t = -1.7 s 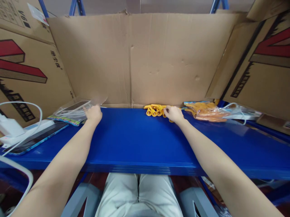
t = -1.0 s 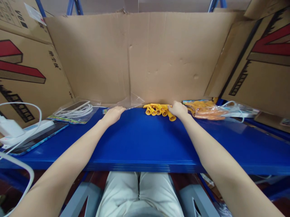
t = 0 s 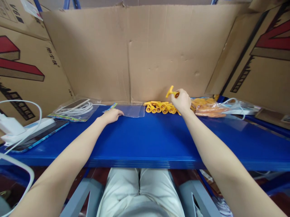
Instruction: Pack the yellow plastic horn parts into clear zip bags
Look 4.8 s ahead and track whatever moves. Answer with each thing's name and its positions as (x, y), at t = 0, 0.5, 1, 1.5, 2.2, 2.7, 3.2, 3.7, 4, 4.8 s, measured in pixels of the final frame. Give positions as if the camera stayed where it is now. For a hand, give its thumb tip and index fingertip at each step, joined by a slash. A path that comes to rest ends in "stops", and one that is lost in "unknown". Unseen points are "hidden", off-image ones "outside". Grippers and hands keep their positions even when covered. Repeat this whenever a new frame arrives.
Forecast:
clear zip bag with colorful header: (126, 111) (123, 112) (123, 112) (122, 112) (118, 110) (115, 112) (127, 111) (130, 113) (134, 113) (136, 116)
yellow plastic horn part: (173, 92) (142, 113) (143, 116) (144, 115) (141, 116) (143, 114) (144, 115) (137, 116) (136, 114) (129, 118)
left hand: (120, 114)/(124, 116) (116, 114)/(114, 117) (117, 116)/(113, 118) (117, 111)/(115, 111) (133, 114)/(130, 115) (132, 114)/(130, 115) (141, 113)/(141, 114) (115, 113)/(116, 110) (122, 113)/(123, 110) (128, 112)/(127, 110)
right hand: (172, 95)/(174, 93) (148, 113)/(148, 113) (148, 118)/(148, 118) (151, 118)/(151, 115) (148, 118)/(147, 115) (149, 116)/(148, 114) (145, 117)/(143, 117) (142, 118)/(143, 117) (141, 116)/(143, 117) (141, 120)/(137, 117)

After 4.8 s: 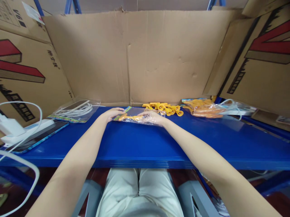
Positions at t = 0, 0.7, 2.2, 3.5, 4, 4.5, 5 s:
clear zip bag with colorful header: (135, 116) (138, 118) (128, 116) (133, 121) stops
yellow plastic horn part: (128, 118) (128, 121) (120, 120) stops
yellow plastic horn part: hidden hidden (154, 102) (132, 117) (131, 115) (134, 115) (126, 112)
left hand: (127, 113)/(126, 110) (128, 112)/(126, 105) (119, 110)/(115, 109) unknown
right hand: (140, 121)/(136, 117) (138, 123)/(134, 118) (159, 103)/(159, 100) (138, 120)/(138, 116) (138, 118)/(138, 113) (137, 120)/(137, 118) (142, 115)/(139, 114)

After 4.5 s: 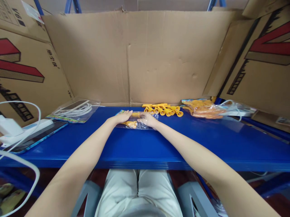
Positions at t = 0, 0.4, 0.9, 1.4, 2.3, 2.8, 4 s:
clear zip bag with colorful header: (135, 121) (133, 120) (127, 116) (127, 116) (127, 116) (127, 117) hidden
yellow plastic horn part: (134, 115) (125, 112) stops
yellow plastic horn part: hidden hidden hidden (153, 111) (149, 102) (142, 116) (141, 115)
left hand: (132, 110)/(132, 111) (130, 112)/(128, 110) (121, 110)/(119, 109) (121, 111)/(120, 110) stops
right hand: (137, 120)/(136, 118) (141, 116)/(139, 115) (152, 115)/(149, 109) (152, 114)/(153, 109) (150, 106)/(150, 101) (146, 115)/(144, 113) (149, 118)/(148, 116)

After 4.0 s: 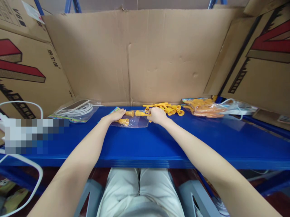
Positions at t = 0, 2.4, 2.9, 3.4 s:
clear zip bag with colorful header: hidden (130, 117) (128, 116) (124, 114)
yellow plastic horn part: (142, 114) (132, 113) (128, 112) (128, 112)
right hand: (150, 117)/(149, 115) (139, 118)/(136, 113) (139, 119)/(135, 112) (150, 106)/(146, 106)

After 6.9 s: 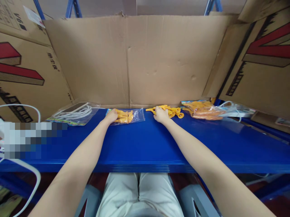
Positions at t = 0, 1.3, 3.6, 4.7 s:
yellow plastic horn part: (121, 121) (121, 121) (123, 122) (123, 126)
yellow plastic horn part: (153, 111) (154, 119) (136, 116) hidden
right hand: (155, 115)/(155, 111) (159, 123)/(160, 122) (139, 118)/(140, 119) (142, 116)/(148, 123)

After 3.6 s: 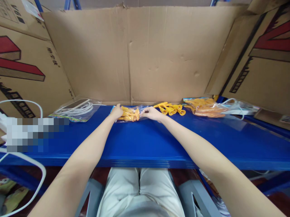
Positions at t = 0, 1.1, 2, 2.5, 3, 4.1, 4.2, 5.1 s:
clear zip bag with colorful header: (130, 114) (130, 117) (140, 125) stops
yellow plastic horn part: (125, 119) (125, 122) (149, 129) stops
left hand: (125, 108)/(121, 103) (125, 102)/(121, 102) (131, 113)/(127, 118) (126, 112)/(125, 113) (131, 111)/(128, 110) (129, 112)/(128, 109) (129, 112)/(129, 109) (123, 113)/(127, 115)
right hand: (140, 115)/(141, 116) (143, 113)/(149, 120) (149, 113)/(149, 114) (151, 113)/(151, 113) (149, 110)/(150, 111) (151, 112)/(149, 110) (151, 112)/(150, 110) (154, 115)/(153, 114)

